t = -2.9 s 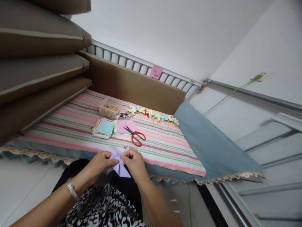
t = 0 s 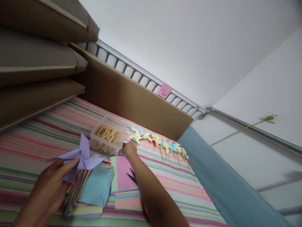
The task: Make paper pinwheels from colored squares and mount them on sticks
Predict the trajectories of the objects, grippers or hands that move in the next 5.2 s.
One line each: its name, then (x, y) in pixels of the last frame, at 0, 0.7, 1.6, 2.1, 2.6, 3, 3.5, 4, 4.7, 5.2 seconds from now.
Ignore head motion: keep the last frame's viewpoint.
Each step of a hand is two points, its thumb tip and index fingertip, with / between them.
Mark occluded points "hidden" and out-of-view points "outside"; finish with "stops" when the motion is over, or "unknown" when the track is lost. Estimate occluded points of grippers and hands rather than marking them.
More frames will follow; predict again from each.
purple paper pinwheel: (81, 159) (80, 160) (84, 159) (83, 158) (86, 159) (86, 159) (86, 159) (95, 162) (105, 165) (105, 164)
small metal pin: hidden hidden (121, 170) (121, 170) (121, 170) (121, 170) (119, 169) (116, 168) (104, 171) hidden
left hand: (83, 158)/(82, 153) (82, 160)/(80, 155) (84, 159)/(83, 156) (84, 158)/(83, 156) (86, 158)/(87, 155) stops

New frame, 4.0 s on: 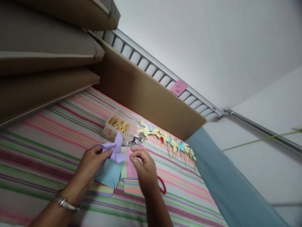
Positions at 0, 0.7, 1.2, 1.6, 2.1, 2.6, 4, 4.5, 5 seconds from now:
purple paper pinwheel: (111, 148) (119, 153) (120, 152) (120, 152) (119, 152) (118, 153) (119, 159) (124, 159) (124, 159)
small metal pin: (130, 157) (118, 158) hidden hidden hidden hidden hidden hidden hidden
right hand: (133, 156)/(131, 157) (121, 159)/(119, 158) (122, 158)/(120, 161) (122, 159)/(120, 161) (121, 158)/(119, 159) (121, 158)/(120, 160) (122, 158)/(123, 160) (126, 160)/(127, 162) (127, 159)/(128, 162)

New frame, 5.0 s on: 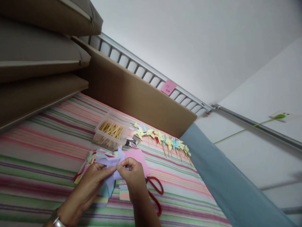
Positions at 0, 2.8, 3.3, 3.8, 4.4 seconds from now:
thin wooden stick: hidden hidden (133, 124) outside hidden
right hand: (118, 165)/(119, 168) (105, 129)/(106, 127) (133, 123)/(132, 124) outside unknown

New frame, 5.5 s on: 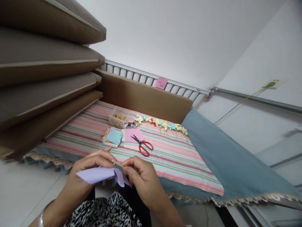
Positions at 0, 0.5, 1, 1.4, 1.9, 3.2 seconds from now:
purple paper pinwheel: (108, 175) (107, 175) (107, 174) (109, 174) (109, 174) (117, 163)
thin wooden stick: (120, 165) (119, 165) (120, 166) (121, 167) (121, 168) (130, 167)
left hand: (110, 170)/(112, 170) (110, 170)/(112, 171) (111, 170)/(114, 169) (112, 170)/(113, 172) (113, 169)/(114, 171) (115, 157)/(111, 149)
right hand: (125, 168)/(120, 171) (124, 167)/(119, 170) (124, 167)/(116, 165) (124, 167)/(117, 167) (123, 168)/(117, 168) (130, 169)/(123, 161)

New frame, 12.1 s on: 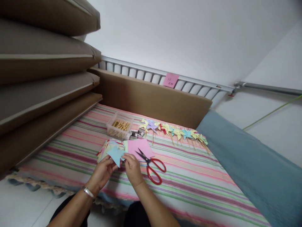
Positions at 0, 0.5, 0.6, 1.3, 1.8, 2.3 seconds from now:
left hand: (116, 159)/(117, 154) (115, 155)/(117, 153) (114, 155)/(116, 153) (117, 161)/(115, 162) stops
right hand: (127, 160)/(121, 157) (128, 161)/(121, 158) (128, 161)/(121, 158) (115, 167)/(116, 163) (116, 165)/(115, 165) (116, 166)/(114, 166)

